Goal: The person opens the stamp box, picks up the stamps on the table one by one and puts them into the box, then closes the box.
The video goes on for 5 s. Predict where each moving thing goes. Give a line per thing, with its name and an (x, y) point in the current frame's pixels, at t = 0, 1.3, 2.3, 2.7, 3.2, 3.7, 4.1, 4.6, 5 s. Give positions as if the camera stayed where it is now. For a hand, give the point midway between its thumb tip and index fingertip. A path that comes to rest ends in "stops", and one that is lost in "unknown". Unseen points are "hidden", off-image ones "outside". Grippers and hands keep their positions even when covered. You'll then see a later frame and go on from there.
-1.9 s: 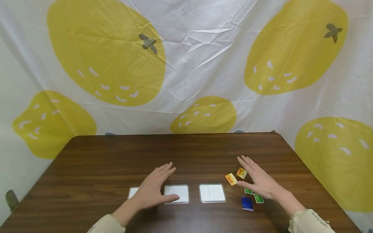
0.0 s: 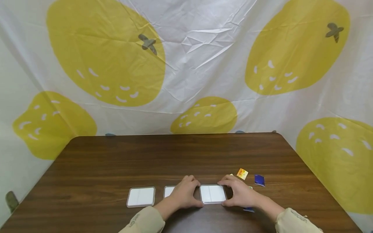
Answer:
clear plastic box lid: (213, 194) (213, 191) (210, 170) stops
clear plastic box lid: (169, 191) (169, 191) (169, 191) (169, 191) (169, 191) (169, 191) (169, 191) (169, 191) (176, 196)
left hand: (203, 191) (202, 191) (203, 192) (203, 191) (203, 191) (200, 191) (179, 188) (169, 192) (169, 192)
right hand: (219, 189) (220, 186) (217, 167) (215, 167) (215, 166) (213, 164) (203, 175) (191, 189) (190, 190)

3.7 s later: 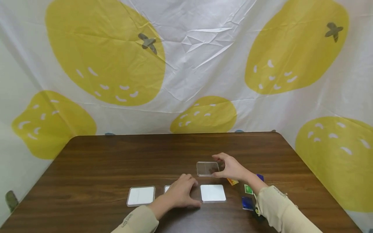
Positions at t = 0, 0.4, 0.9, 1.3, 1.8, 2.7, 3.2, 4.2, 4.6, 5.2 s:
clear plastic box lid: (167, 189) (167, 189) (167, 189) (176, 195) (176, 194) (177, 194) (180, 181) (176, 170) stops
left hand: (200, 190) (179, 187) (168, 191) stops
right hand: (213, 163) (202, 174) (191, 188) (189, 189) (188, 189) (189, 188) (191, 178) (187, 166) stops

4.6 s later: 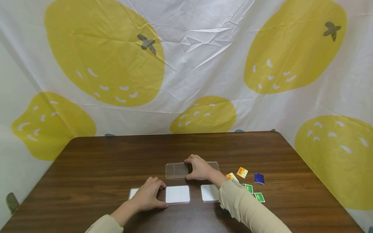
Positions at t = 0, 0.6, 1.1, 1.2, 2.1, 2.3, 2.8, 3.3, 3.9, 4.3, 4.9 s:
clear plastic box lid: (133, 192) (133, 192) (133, 192) (133, 192) (133, 192) (147, 198) (146, 198) (145, 196) (146, 192) (148, 178) (147, 174)
left hand: (170, 192) (170, 192) (159, 185) (154, 185) (139, 194) stops
right hand: (188, 166) (189, 166) (187, 169) (186, 170) (162, 187) (158, 190) (157, 192) (156, 191) (158, 187) (160, 174) (159, 170)

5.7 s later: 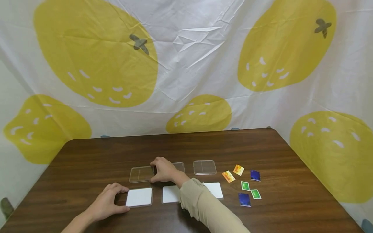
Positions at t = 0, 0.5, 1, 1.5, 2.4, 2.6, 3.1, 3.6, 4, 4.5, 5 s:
right hand: (155, 169) (158, 168) (171, 171) (191, 176) (228, 168) (233, 165) (241, 163) stops

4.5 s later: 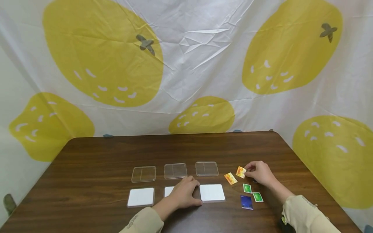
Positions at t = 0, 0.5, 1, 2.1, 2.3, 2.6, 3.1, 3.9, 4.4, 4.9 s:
yellow-orange stamp: (241, 172) (241, 173) (239, 171) (219, 190) stops
right hand: (243, 168) (243, 167) (243, 166) (223, 180) (222, 181) (221, 181) (220, 182) (220, 182) (221, 177) (232, 165)

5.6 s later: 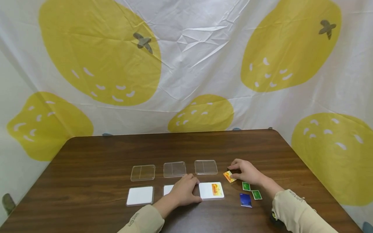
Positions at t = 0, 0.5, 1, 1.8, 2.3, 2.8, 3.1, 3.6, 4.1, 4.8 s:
yellow-orange stamp: (230, 176) (230, 176) (231, 175) (228, 175) (212, 187) (207, 189) stops
right hand: (229, 169) (229, 170) (230, 167) (230, 168) (217, 177) (211, 180) (210, 180) (210, 180) (210, 181) (210, 177)

